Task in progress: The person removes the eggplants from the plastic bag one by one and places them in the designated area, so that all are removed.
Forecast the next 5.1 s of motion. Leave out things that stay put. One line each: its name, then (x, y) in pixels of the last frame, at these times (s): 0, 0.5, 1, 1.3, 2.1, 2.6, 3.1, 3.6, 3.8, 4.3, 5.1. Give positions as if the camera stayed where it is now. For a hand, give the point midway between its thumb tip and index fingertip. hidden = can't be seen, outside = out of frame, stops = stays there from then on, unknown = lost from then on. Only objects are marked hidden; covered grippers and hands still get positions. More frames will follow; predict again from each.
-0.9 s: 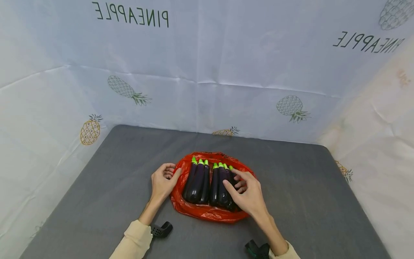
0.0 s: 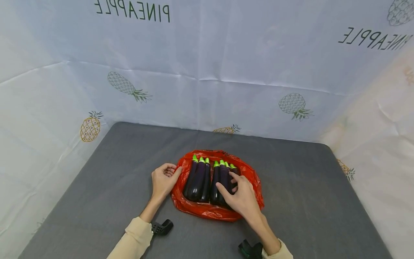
purple eggplant with green stem: (225, 181) (224, 179) (246, 169) (257, 167) (268, 169) (270, 171) (268, 172) stops
right hand: (223, 180) (224, 181) (246, 170) (259, 168) (272, 170) (274, 172) (273, 174) (272, 174) (271, 174) (271, 173) (265, 167)

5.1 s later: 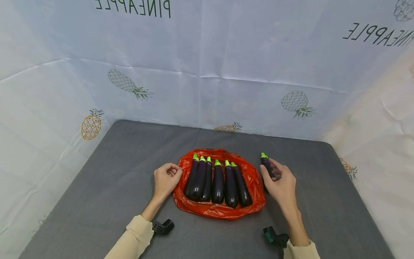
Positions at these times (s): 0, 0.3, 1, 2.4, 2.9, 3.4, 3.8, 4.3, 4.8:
purple eggplant with green stem: (199, 178) (199, 178) (199, 178) (199, 178) (201, 177) (200, 176) (198, 176) (199, 174) (206, 171)
right hand: (267, 165) (259, 166) (231, 171) (208, 174) (200, 175) (199, 175) (198, 176) (199, 174) (206, 172)

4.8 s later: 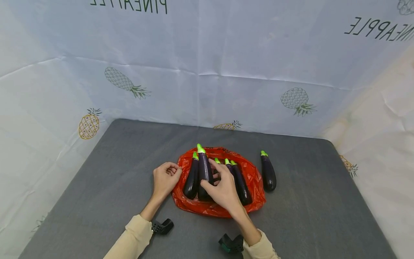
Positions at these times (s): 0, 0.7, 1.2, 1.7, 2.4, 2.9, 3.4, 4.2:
purple eggplant with green stem: (205, 170) (232, 163) (249, 160) (274, 160) (284, 165) (285, 168) (282, 170) (280, 170)
right hand: (205, 171) (233, 164) (252, 162) (278, 161) (288, 165) (289, 169) (286, 171) (284, 169)

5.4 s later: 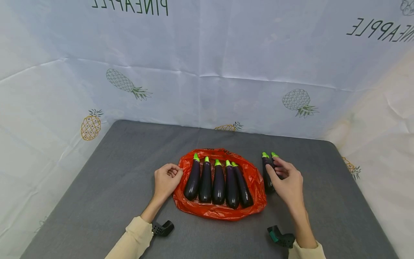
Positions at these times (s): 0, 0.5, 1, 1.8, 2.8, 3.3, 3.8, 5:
purple eggplant with green stem: (243, 185) (243, 185) (243, 185) (243, 184) (242, 183) (242, 183) (242, 178) (255, 172)
right hand: (272, 164) (248, 172) (236, 179) (240, 182) (242, 183) (242, 182) (242, 179) (256, 170)

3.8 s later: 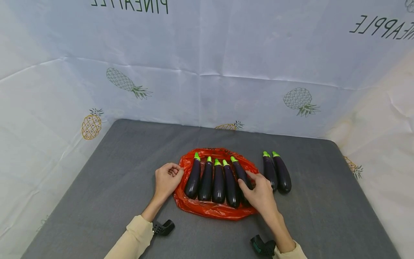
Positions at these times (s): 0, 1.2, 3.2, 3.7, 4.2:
purple eggplant with green stem: (243, 178) (256, 172) (297, 166) (296, 168) (295, 170)
right hand: (243, 178) (256, 170) (303, 164) (302, 166) (299, 169)

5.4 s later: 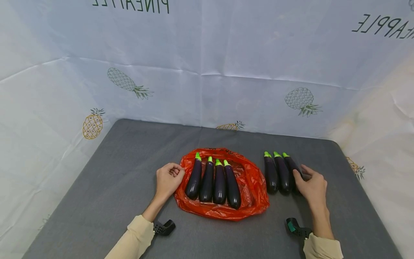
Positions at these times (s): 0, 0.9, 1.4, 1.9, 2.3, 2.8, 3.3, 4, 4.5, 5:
right hand: (302, 169) (288, 164) (273, 164) (260, 167) (251, 171) (240, 176) (235, 179) (232, 182) stops

